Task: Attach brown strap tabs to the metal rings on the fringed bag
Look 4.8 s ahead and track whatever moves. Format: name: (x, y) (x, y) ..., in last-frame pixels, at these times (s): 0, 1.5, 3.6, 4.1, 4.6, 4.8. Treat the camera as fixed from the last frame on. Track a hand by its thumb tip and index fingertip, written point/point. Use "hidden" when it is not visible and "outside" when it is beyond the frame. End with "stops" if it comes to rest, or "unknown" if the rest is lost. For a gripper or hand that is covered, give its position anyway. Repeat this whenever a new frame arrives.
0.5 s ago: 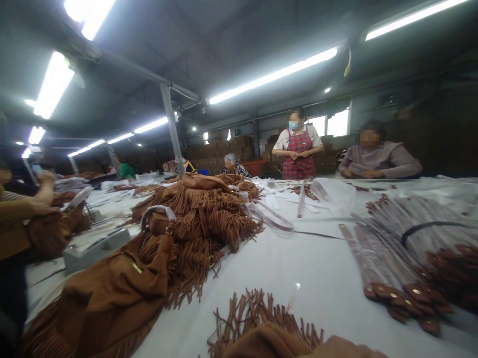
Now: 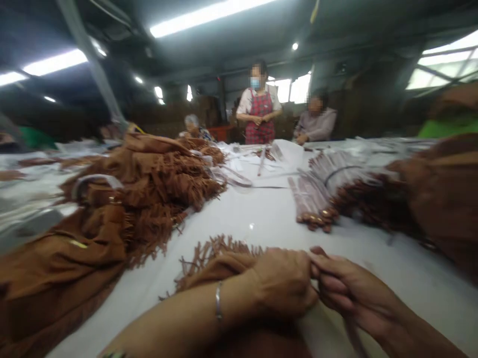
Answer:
brown fringed suede bag with metal ring: (243, 336) (262, 357) (241, 264) (240, 264) (238, 273) (269, 334)
brown strap in plastic sleeve: hidden (357, 346) hidden hidden (359, 279) (371, 340)
left hand: (317, 291)/(310, 276) (318, 285)/(311, 280) (302, 276)/(300, 272) (317, 272)/(303, 270) (330, 284)/(308, 271) (328, 287)/(319, 274)

